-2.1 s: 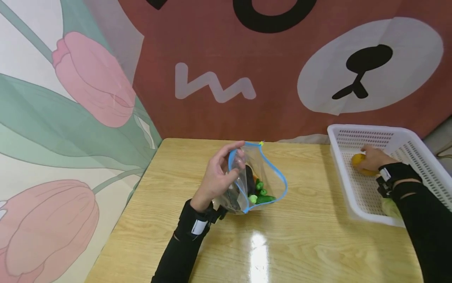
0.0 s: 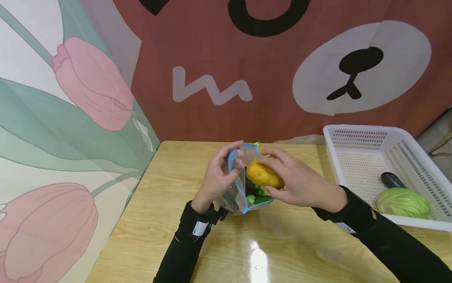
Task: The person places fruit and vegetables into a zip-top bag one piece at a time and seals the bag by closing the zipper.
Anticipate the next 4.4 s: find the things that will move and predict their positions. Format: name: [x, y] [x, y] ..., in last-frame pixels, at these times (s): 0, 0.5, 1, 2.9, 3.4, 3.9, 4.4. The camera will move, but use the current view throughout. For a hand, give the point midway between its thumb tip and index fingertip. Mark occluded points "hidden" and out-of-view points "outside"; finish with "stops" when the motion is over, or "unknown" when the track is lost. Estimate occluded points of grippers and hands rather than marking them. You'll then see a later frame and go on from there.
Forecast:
yellow potato: [264, 174] hidden hidden [246, 176] stops
green cabbage: [404, 204] [404, 204] [404, 204] hidden hidden [383, 195] [359, 166]
right hand: [264, 175] [245, 181] [237, 178] unknown

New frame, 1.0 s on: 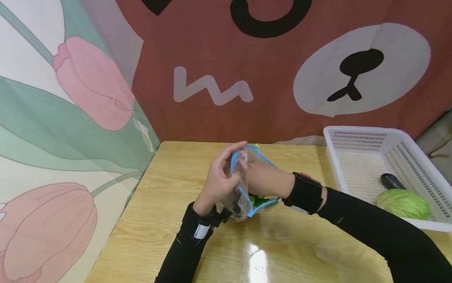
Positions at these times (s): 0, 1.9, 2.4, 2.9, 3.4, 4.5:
green cabbage: [404, 204] hidden hidden [384, 196] [360, 167] [260, 184]

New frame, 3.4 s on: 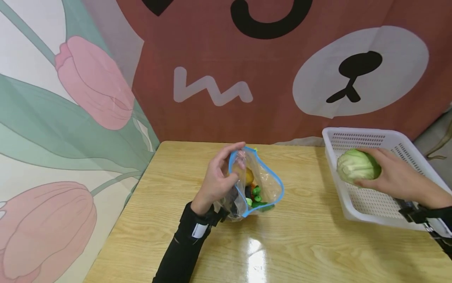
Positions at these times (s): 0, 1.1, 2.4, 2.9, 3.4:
clear zip-top bag with blue zipper: [251, 184] [239, 190] [237, 184] [240, 187] [239, 182]
green cabbage: [359, 167] [259, 180] [240, 173] [239, 175] [238, 177]
left hand: [243, 158] [242, 156] [246, 153] [249, 155] [236, 148]
right hand: [357, 168] [262, 174] [245, 176] stops

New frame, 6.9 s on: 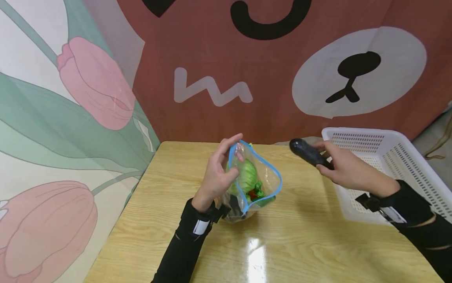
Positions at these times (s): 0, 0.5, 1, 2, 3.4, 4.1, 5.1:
clear zip-top bag with blue zipper: [249, 182] [250, 183] [248, 183] [246, 182] [244, 184] [239, 180] [253, 182]
long dark eggplant: [312, 155] [272, 164] [259, 162] [263, 186] [242, 187] [234, 184] [234, 184]
left hand: [241, 151] [243, 151] [243, 150] [237, 150] [237, 151] [225, 146] [205, 145]
right hand: [318, 157] [279, 170] [263, 168] [272, 185] [243, 161] [265, 148] [312, 134]

